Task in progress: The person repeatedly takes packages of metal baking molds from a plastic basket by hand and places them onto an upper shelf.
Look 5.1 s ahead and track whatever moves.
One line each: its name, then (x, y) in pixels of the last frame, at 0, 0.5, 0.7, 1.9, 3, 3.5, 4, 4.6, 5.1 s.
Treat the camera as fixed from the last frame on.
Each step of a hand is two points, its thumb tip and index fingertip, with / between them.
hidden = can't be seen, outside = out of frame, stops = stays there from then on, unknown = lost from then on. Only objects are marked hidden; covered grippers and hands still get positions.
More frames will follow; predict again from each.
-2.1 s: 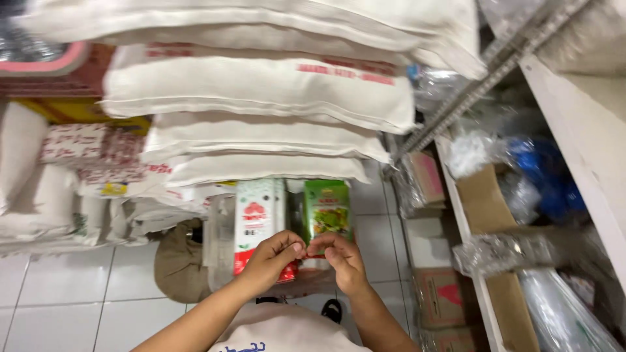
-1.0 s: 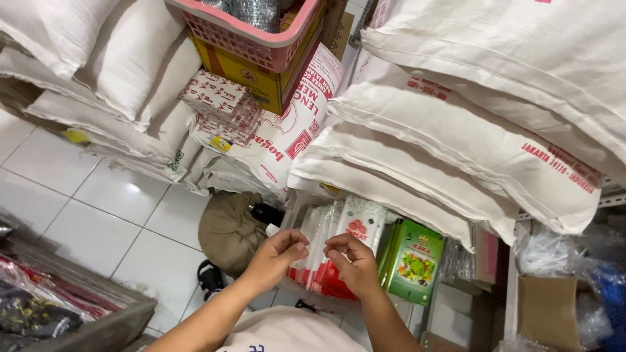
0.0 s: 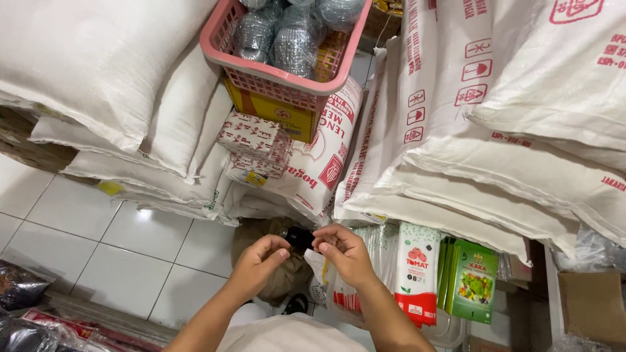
wrapped stack of fluted metal molds: (341, 12) (341, 12) outside (252, 174) (286, 188) (308, 253) (312, 275) (294, 297) (346, 318)
left hand: (286, 251)/(289, 247) (313, 87)/(313, 61) (332, 42)/(341, 3) (191, 147)/(247, 149) (264, 195)/(286, 178) (298, 229)/(322, 233) (306, 252)/(335, 258) (298, 273)/(314, 294) (363, 302)/(365, 316)
right hand: (323, 245)/(317, 235) (316, 194)/(314, 185) (303, 169)/(303, 159) (271, 136)/(256, 137) (285, 173)/(296, 148) (321, 216)/(325, 200) (352, 272)/(345, 255) (323, 328)/(330, 304) (386, 349)/(383, 329)

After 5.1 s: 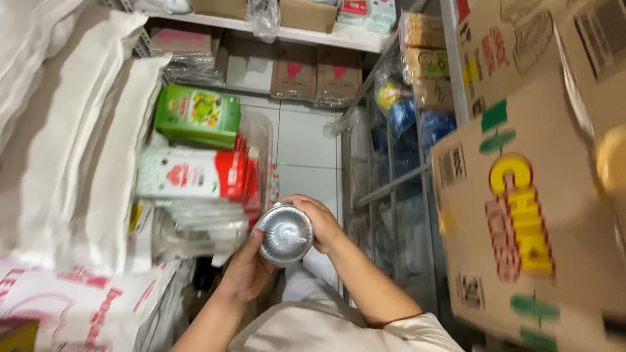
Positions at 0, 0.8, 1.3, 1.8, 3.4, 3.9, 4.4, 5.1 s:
wrapped stack of fluted metal molds: (285, 235) (336, 41) outside outside outside outside outside outside
left hand: (258, 232)/(276, 222) (293, 85)/(305, 83) (276, 8)/(284, 14) outside outside outside outside outside
right hand: (299, 202)/(284, 204) (323, 52)/(307, 55) outside outside unknown

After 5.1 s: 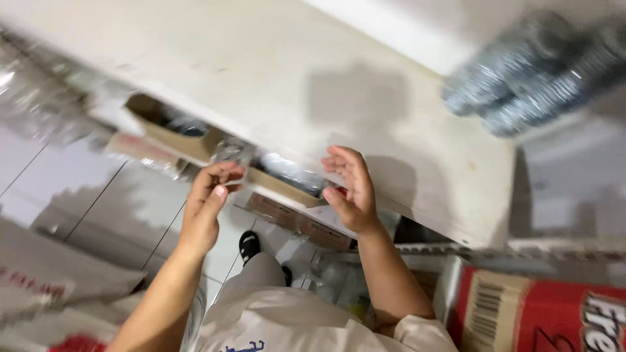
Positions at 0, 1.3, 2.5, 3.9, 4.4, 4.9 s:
left hand: (222, 187)/(231, 166) outside outside outside outside outside
right hand: (326, 189)/(335, 149) outside outside outside outside outside

